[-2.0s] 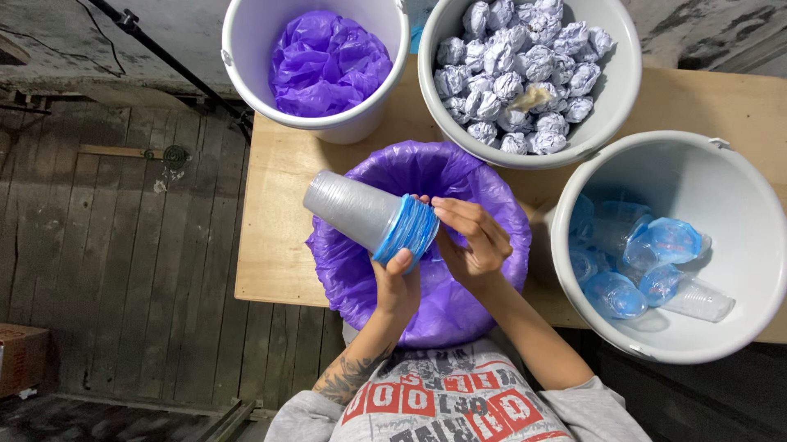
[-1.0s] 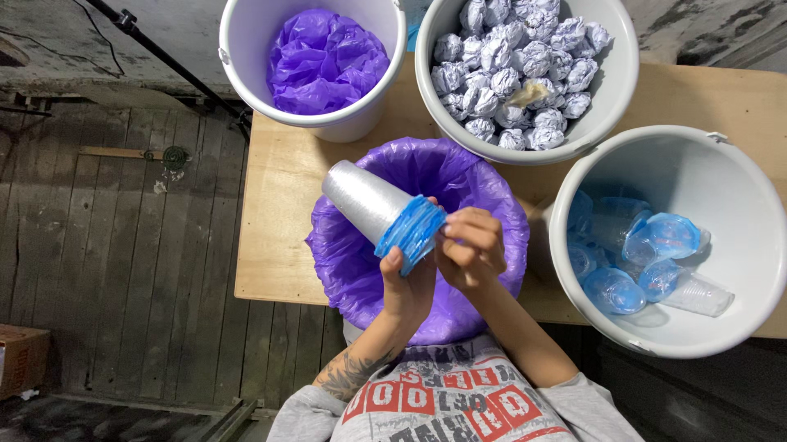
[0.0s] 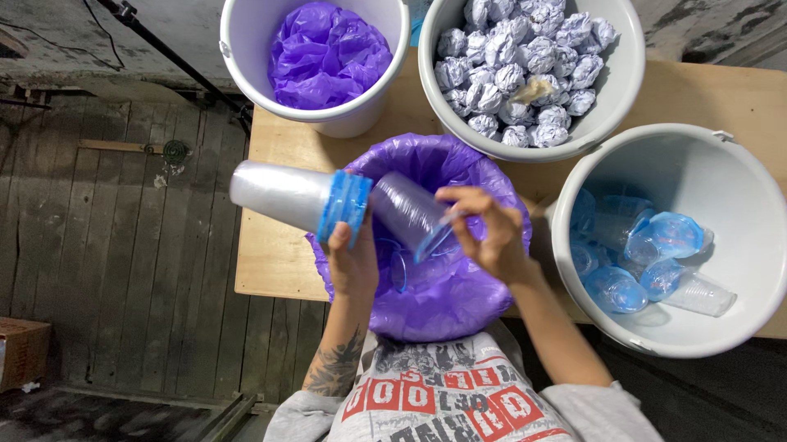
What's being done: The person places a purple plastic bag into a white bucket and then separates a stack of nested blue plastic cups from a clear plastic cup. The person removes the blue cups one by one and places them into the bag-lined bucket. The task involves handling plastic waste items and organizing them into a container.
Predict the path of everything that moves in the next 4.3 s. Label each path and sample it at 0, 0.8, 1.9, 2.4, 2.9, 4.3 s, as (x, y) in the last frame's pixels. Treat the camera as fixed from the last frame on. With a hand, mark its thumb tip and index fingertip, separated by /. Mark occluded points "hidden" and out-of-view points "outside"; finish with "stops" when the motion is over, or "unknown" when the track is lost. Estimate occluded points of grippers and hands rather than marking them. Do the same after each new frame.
stack of clear plastic cups with blue rims: (303, 199) (296, 212) (367, 224) (361, 223) (356, 235) (399, 234)
clear plastic cup with blue rim: (412, 215) (410, 241) hidden hidden hidden hidden
left hand: (344, 226)/(339, 183) (332, 233)/(323, 204) (397, 277)/(402, 211) (390, 269)/(393, 213) (397, 288)/(369, 201) (440, 262)/(420, 191)
right hand: (449, 212)/(457, 207) (395, 223)/(391, 208) (420, 221)/(433, 225) (416, 233)/(424, 229) (421, 249)/(442, 232) (438, 247)/(435, 241)

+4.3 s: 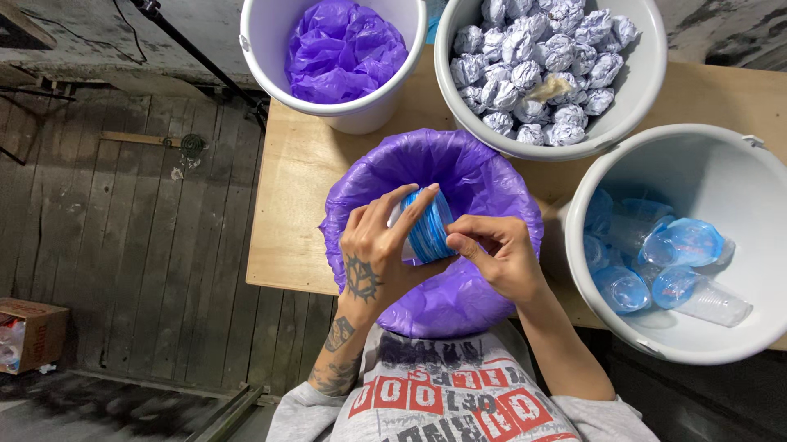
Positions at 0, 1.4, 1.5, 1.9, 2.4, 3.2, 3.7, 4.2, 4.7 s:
stack of clear plastic cups with blue rims: (412, 227) (432, 259) (432, 266) (429, 273) (429, 265) (420, 243) (425, 246) (368, 207) (348, 203)
clear plastic cup with blue rim: hidden hidden hidden hidden hidden hidden hidden (474, 193) (396, 253)
left hand: (452, 256)/(435, 184) (464, 302)/(459, 221) (462, 315)/(459, 227) (454, 324)/(456, 238) (450, 312)/(452, 230) (446, 281)/(447, 203) (443, 283)/(449, 206) (398, 236)/(361, 165) (353, 213)/(328, 164)
right hand: (450, 242)/(447, 236) (454, 250)/(462, 240) (456, 251)/(465, 246) (455, 259)/(465, 253) (463, 249)/(463, 243) (449, 241)/(448, 227) (460, 236)/(456, 223) (489, 185)/(484, 169) (414, 261)/(387, 258)

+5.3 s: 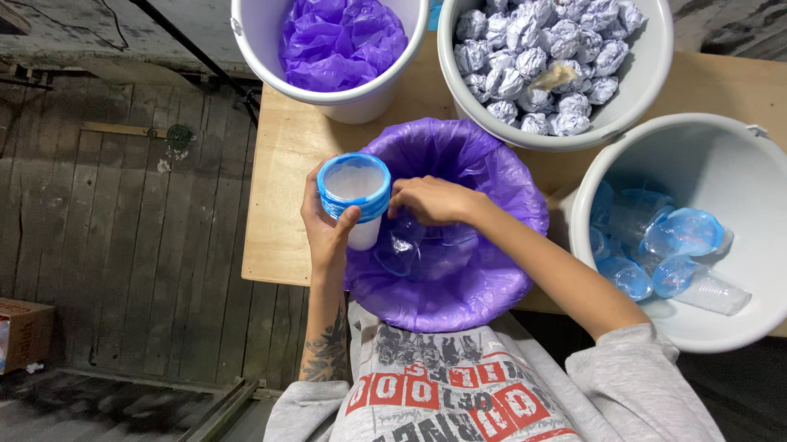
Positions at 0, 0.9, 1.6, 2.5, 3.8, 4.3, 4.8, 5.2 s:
stack of clear plastic cups with blue rims: (357, 201) (377, 204) (430, 243) (422, 252) (425, 255) (420, 252) (434, 257) (432, 254)
left hand: (360, 207)/(335, 159) (391, 217)/(366, 162) (451, 273)/(445, 214) (454, 283)/(466, 260) (464, 290)/(481, 298) (458, 286)/(474, 275) (468, 297)/(464, 240) (461, 297)/(461, 234)
right hand: (421, 218)/(394, 219) (448, 221)/(437, 203) (458, 225)/(463, 216) (464, 252)/(488, 254) (477, 280)/(497, 281) (475, 259)/(486, 261) (469, 244)/(478, 239) (467, 242)/(476, 233)

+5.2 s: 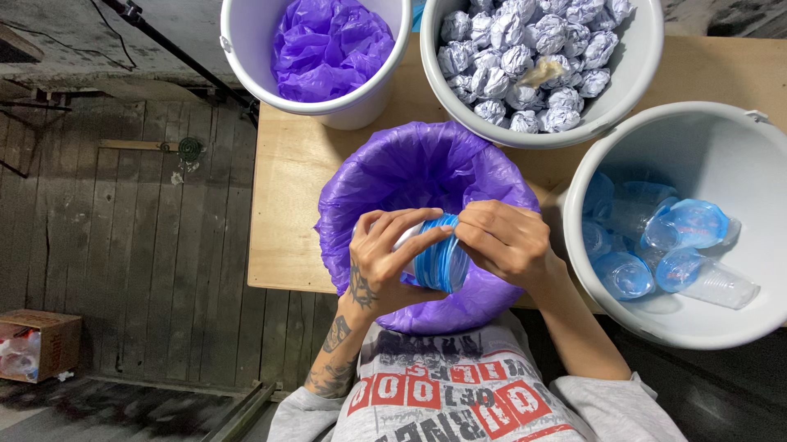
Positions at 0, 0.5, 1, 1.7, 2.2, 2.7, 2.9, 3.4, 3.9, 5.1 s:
stack of clear plastic cups with blue rims: (421, 248) (410, 237) (409, 222) (400, 218) (401, 216) (403, 218) (403, 218) (391, 204) (373, 206) (357, 203)
clear plastic cup with blue rim: hidden hidden hidden hidden hidden hidden hidden (425, 198) (470, 188) (425, 221)
left hand: (452, 290)/(446, 226) (447, 268)/(441, 211) (436, 251)/(425, 197) (433, 243)/(427, 186) (438, 246)/(430, 194) (434, 248)/(435, 193) (434, 248)/(436, 193) (421, 230)/(398, 175) (409, 222)/(362, 172) (377, 205)/(334, 166)
right hand: (454, 234)/(462, 225) (451, 221)/(458, 211) (429, 221)/(438, 198) (434, 197)/(443, 197) (438, 213)/(447, 198) (446, 208)/(452, 198) (445, 204)/(452, 197) (439, 199)/(453, 183) (499, 172)/(494, 163) (432, 203)/(415, 181)

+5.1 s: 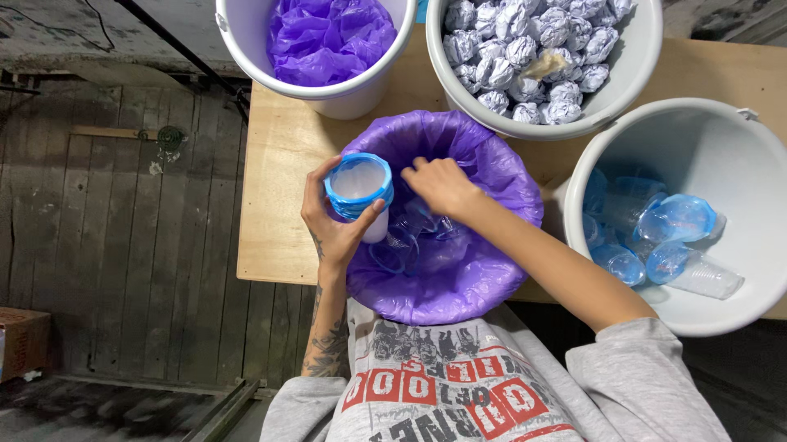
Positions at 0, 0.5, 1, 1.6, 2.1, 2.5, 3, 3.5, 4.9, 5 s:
stack of clear plastic cups with blue rims: (363, 196) (356, 195) (356, 195) (358, 195) (359, 196) (395, 210) (423, 225) (412, 224) (412, 236) (412, 237)
left hand: (383, 199)/(340, 158) (368, 193)/(328, 156) (369, 195)/(329, 158) (372, 195)/(332, 157) (376, 199)/(327, 154) (418, 238)/(387, 173) (440, 258)/(441, 195) (440, 258)/(440, 205) (444, 251)/(464, 239) (445, 253)/(465, 241)
right hand: (433, 199)/(416, 177) (411, 220)/(401, 205) (404, 235)/(390, 209) (416, 247)/(389, 213) (452, 236)/(412, 193) (444, 174)/(447, 165) (450, 201)/(455, 195) (448, 216)/(455, 215) (462, 236)/(474, 245) (461, 237)/(475, 245)

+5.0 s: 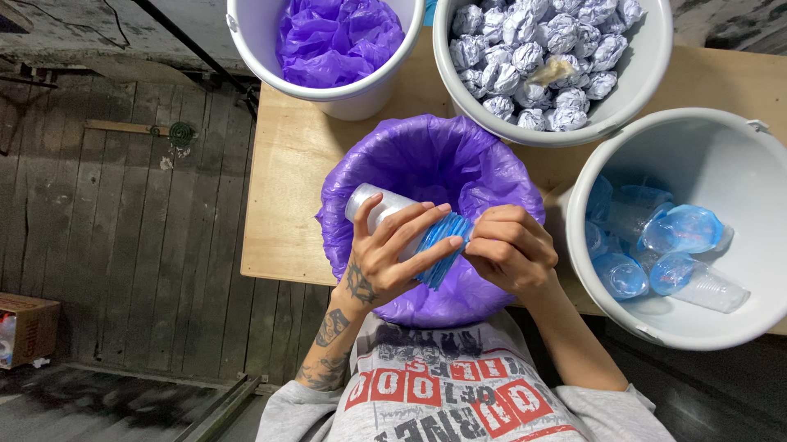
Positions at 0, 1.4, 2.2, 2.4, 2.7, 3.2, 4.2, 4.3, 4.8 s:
stack of clear plastic cups with blue rims: (409, 230) (423, 230) (419, 220) (419, 218) (415, 219) (413, 216) (408, 207) stops
left hand: (442, 247)/(462, 235) (450, 263)/(449, 204) (449, 241)/(437, 189) (445, 244)/(439, 189) (435, 248)/(433, 186) (435, 248)/(432, 185) (444, 238)/(440, 180) stops
right hand: (459, 232)/(472, 240) (456, 224)/(459, 215) (448, 222)/(449, 211) (453, 224)/(451, 212) (441, 220)/(455, 209) (448, 197)/(452, 189) (447, 191)/(461, 183) (448, 191)/(460, 186) (443, 197)/(448, 189)

